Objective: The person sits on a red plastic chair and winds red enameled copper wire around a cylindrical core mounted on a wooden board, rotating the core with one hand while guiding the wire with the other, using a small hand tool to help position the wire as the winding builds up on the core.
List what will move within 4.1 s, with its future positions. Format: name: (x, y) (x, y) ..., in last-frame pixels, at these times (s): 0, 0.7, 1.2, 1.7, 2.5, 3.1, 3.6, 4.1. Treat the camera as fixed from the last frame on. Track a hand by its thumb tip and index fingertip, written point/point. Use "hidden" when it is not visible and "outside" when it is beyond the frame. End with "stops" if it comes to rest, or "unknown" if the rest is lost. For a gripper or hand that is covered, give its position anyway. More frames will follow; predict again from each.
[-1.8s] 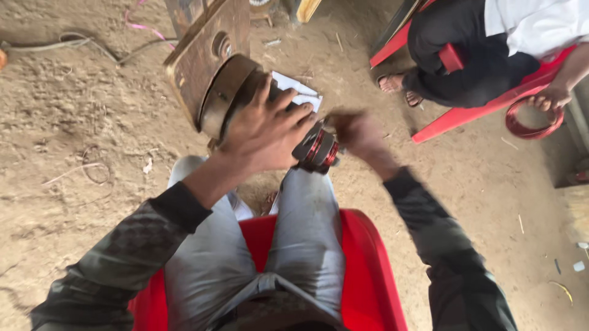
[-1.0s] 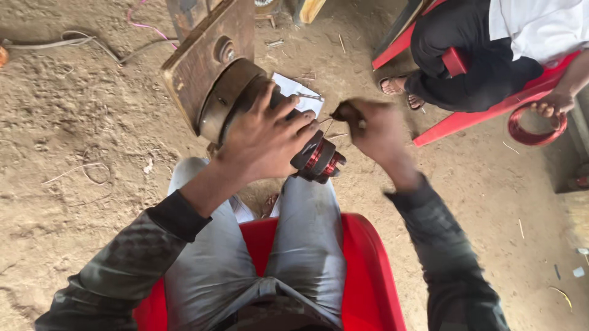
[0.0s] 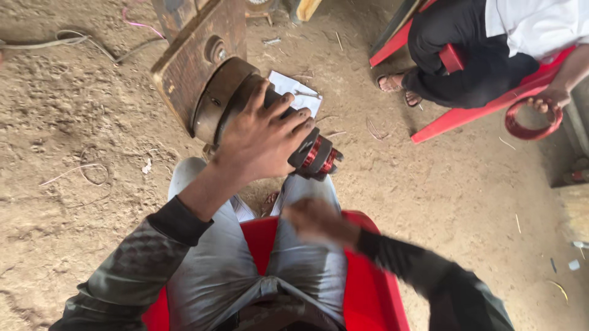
small black wire guide tool: hidden (333, 119) (307, 165) (278, 213) (315, 169) (343, 135) (335, 135) hidden
right hand: (301, 209)/(297, 205) (328, 142)/(323, 139) (296, 186)/(293, 180) (292, 199)/(291, 197) (296, 194)/(290, 190) (337, 165)/(325, 157) (324, 153)/(318, 150) (300, 190)/(294, 187)

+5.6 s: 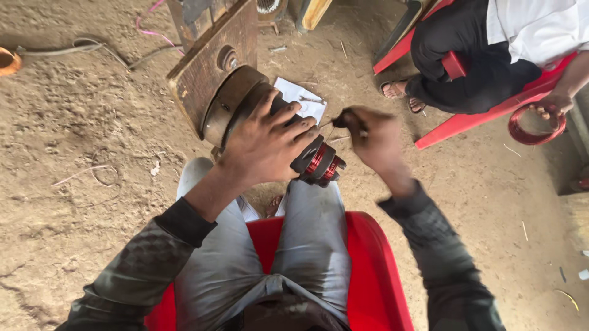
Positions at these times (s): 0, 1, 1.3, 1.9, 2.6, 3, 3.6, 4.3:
red enameled copper wire winding: (323, 163) (316, 159) (318, 161) (321, 155) (320, 158) (320, 161) (319, 158) (323, 151)
small black wire guide tool: (341, 120) (284, 215) (282, 217) (280, 225) hidden hidden (282, 216) (283, 201)
left hand: (303, 169)/(313, 129) (293, 164)/(308, 126) (298, 165)/(307, 128) (299, 154)/(309, 121) (297, 170)/(307, 126) (298, 178)/(313, 130) (274, 177)/(309, 120) (277, 148)/(287, 97)
right hand: (324, 146)/(321, 145) (300, 205)/(296, 198) (322, 160)/(319, 152) (301, 217)/(299, 213) (310, 180)/(305, 179) (302, 186)/(296, 171) (301, 205)/(300, 203) (291, 198)/(295, 197)

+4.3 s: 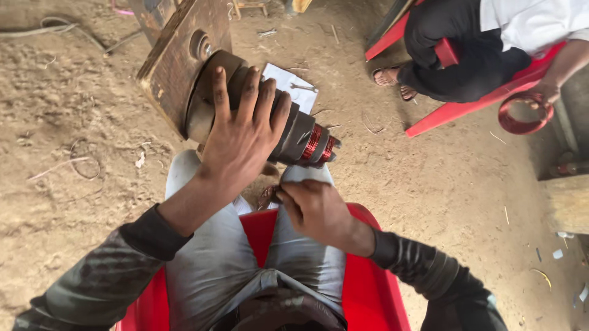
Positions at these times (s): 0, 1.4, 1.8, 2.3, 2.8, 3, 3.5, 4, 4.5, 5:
dark stepped cylindrical winding core: (260, 118) (265, 124) (263, 125) (261, 122) (259, 121) (262, 124) (261, 126) (256, 124) (260, 122) (263, 130)
red enameled copper wire winding: (318, 144) (312, 150) (310, 151) (312, 146) (310, 145) (312, 152) (311, 153) (309, 149) (308, 150) (310, 158)
small black wire guide tool: (277, 196) (321, 96) (327, 91) (323, 94) (320, 97) (319, 99) (289, 156) (262, 209) (270, 206) (321, 103)
left hand: (270, 142)/(281, 89) (278, 169)/(290, 105) (271, 163)/(289, 107) (277, 158)/(288, 105) (276, 158)/(286, 105) (275, 157)/(289, 109) (278, 163)/(288, 113) (275, 161)/(285, 110) (275, 158)/(286, 110) (278, 160)/(288, 119)
right hand: (286, 193)/(290, 192) (318, 119)/(314, 119) (319, 124)/(317, 124) (292, 154)/(292, 152) (276, 190)/(276, 185) (314, 124)/(314, 119) (293, 151)/(294, 144) (273, 191)/(273, 182) (288, 192)/(284, 184) (313, 137)/(308, 130)

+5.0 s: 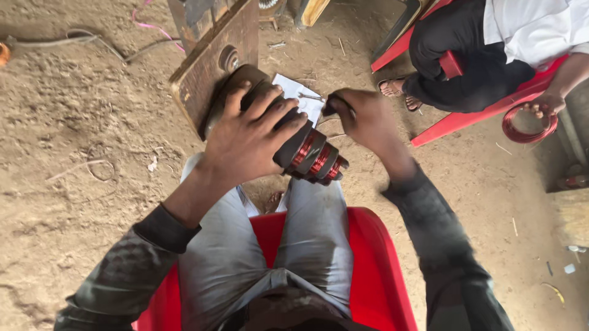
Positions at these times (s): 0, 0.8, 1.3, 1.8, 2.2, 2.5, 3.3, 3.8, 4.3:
dark stepped cylindrical winding core: (275, 130) (277, 127) (276, 121) (273, 117) (271, 118) (273, 124) stops
red enameled copper wire winding: (319, 159) (324, 158) (322, 150) (323, 144) (322, 145) (321, 150) (319, 145) (317, 142) (318, 153)
small black wire guide tool: (330, 106) (339, 107) (272, 212) (262, 235) (298, 160) (331, 95) (277, 190) (294, 173) (328, 114)
left hand: (289, 160)/(299, 119) (294, 158)/(302, 115) (290, 158)/(302, 109) (289, 150)/(299, 102) (293, 154)/(300, 104) (292, 159)/(302, 109) (285, 156)/(299, 105) (288, 156)/(299, 107) (289, 155)/(300, 111)
right hand: (323, 138)/(317, 131) (329, 140)/(323, 132) (281, 198)/(283, 197) (271, 222)/(276, 219) (291, 176)/(295, 173) (318, 123)/(319, 123) (298, 183)/(292, 178) (315, 186)/(305, 158) (322, 145)/(317, 129)

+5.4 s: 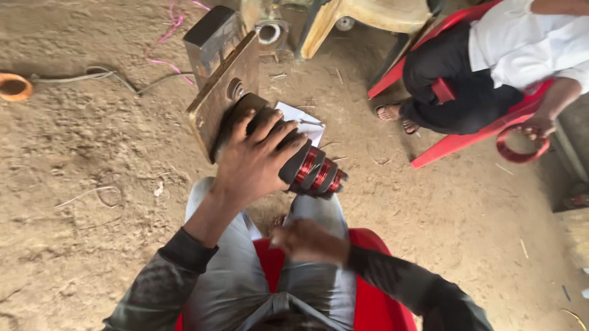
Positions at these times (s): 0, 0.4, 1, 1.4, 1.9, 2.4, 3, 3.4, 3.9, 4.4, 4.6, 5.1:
red enameled copper wire winding: (319, 176) (320, 175) (315, 178) (306, 170) (320, 178) (321, 178) (320, 177) (319, 177) (316, 171) (321, 179) (322, 172) (320, 173)
small black wire guide tool: (274, 242) (275, 241) (297, 204) (313, 177) (334, 139) (307, 181) (274, 231) (271, 241) (295, 207) (333, 136) (315, 165) (269, 237)
right hand: (286, 228)/(285, 221) (289, 228)/(287, 222) (320, 175)/(313, 165) (317, 190)/(310, 182) (317, 165)/(314, 159) (307, 178)/(309, 178) (296, 219)/(294, 219) (289, 227)/(288, 224) (309, 202)/(309, 197) (319, 164)/(319, 160) (287, 224)/(287, 221) (292, 217)/(290, 216)

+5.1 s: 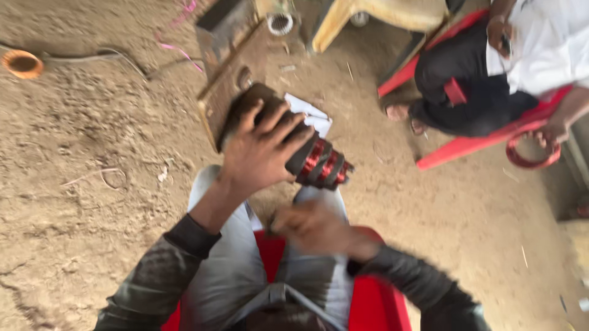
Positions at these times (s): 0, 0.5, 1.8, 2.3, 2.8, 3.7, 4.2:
small black wire guide tool: (271, 227) hidden (335, 132) hidden hidden hidden (271, 235)
right hand: (296, 209)/(293, 208) (322, 166)/(320, 160) (321, 156)/(323, 150) (307, 179)/(306, 176) (293, 212)/(288, 205) (285, 218)/(287, 215) (287, 220)/(290, 219)

